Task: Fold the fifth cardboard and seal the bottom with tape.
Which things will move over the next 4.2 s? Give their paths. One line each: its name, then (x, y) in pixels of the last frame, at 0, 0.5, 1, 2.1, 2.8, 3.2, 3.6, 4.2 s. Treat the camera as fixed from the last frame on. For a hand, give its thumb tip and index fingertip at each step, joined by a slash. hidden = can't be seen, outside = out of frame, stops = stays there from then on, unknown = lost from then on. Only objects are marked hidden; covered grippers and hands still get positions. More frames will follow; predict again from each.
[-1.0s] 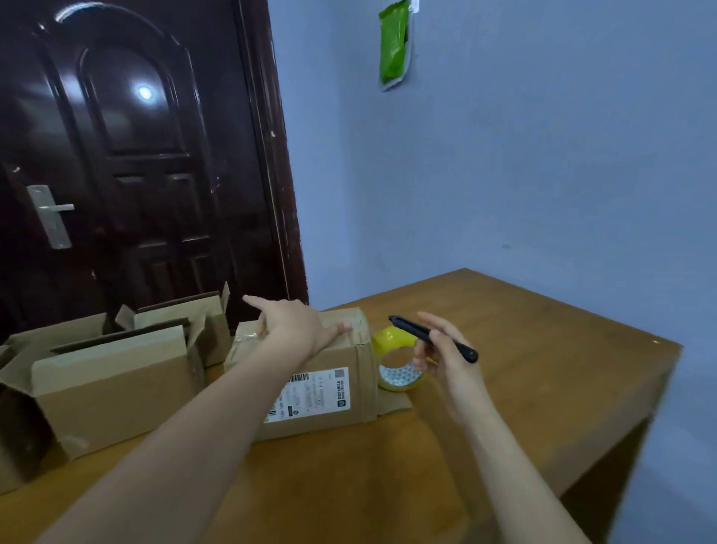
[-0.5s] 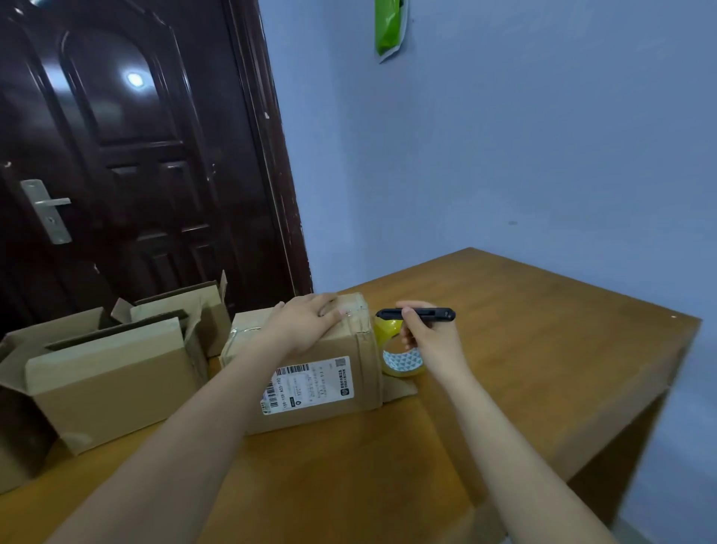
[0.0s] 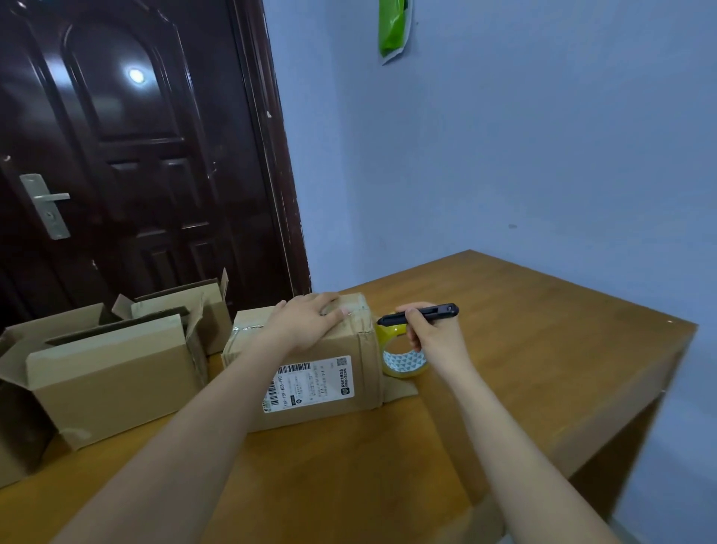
cardboard box with white shipping label: (310, 367) (309, 365) (308, 364) (309, 366) (309, 365) (309, 364) (304, 363) (303, 345)
black pen-shaped cutter: (418, 315) (342, 418) (309, 468) stops
yellow tape roll: (402, 348) (402, 348) (402, 348) (420, 338) (437, 399) (416, 406) stops
left hand: (344, 305)/(336, 291) (344, 305)/(336, 291) (344, 303)/(336, 291) (343, 304)/(335, 291) (338, 297)/(334, 292) (256, 271)/(263, 271) (250, 319)/(241, 316) (251, 306)/(257, 315)
right hand: (409, 311)/(395, 312) (337, 417)/(348, 417) (349, 360)/(359, 375) (419, 307)/(417, 304) (390, 389)/(384, 394) (384, 266)/(384, 279) (335, 282)/(354, 281) (346, 259)/(331, 287)

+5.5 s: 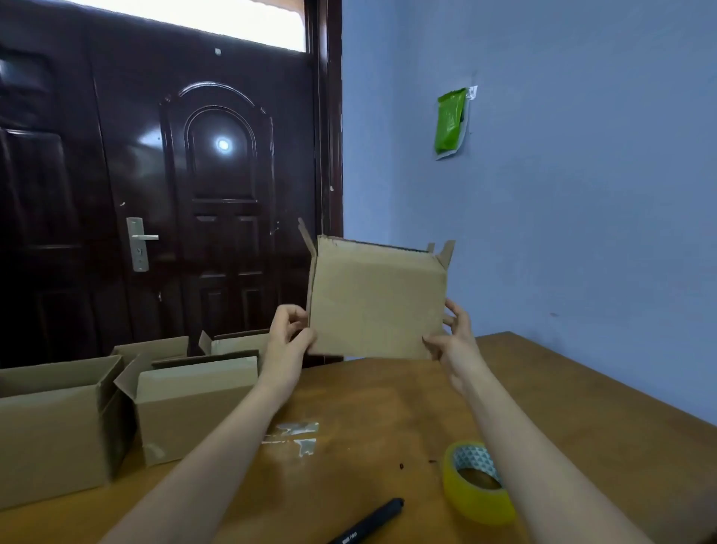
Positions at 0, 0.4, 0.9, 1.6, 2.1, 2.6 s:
cardboard box with white shipping label: (375, 301) (361, 359) (348, 381) (342, 377) stops
left hand: (319, 328)/(312, 314) (323, 367)/(306, 343) (324, 384)/(292, 367) (299, 354)/(297, 364) (330, 339)/(324, 339) (326, 328)/(326, 329)
right hand: (425, 334)/(440, 303) (402, 375)/(413, 336) (388, 373)/(392, 358) (359, 340)/(363, 313) (342, 361)/(342, 341) (345, 356)/(346, 335)

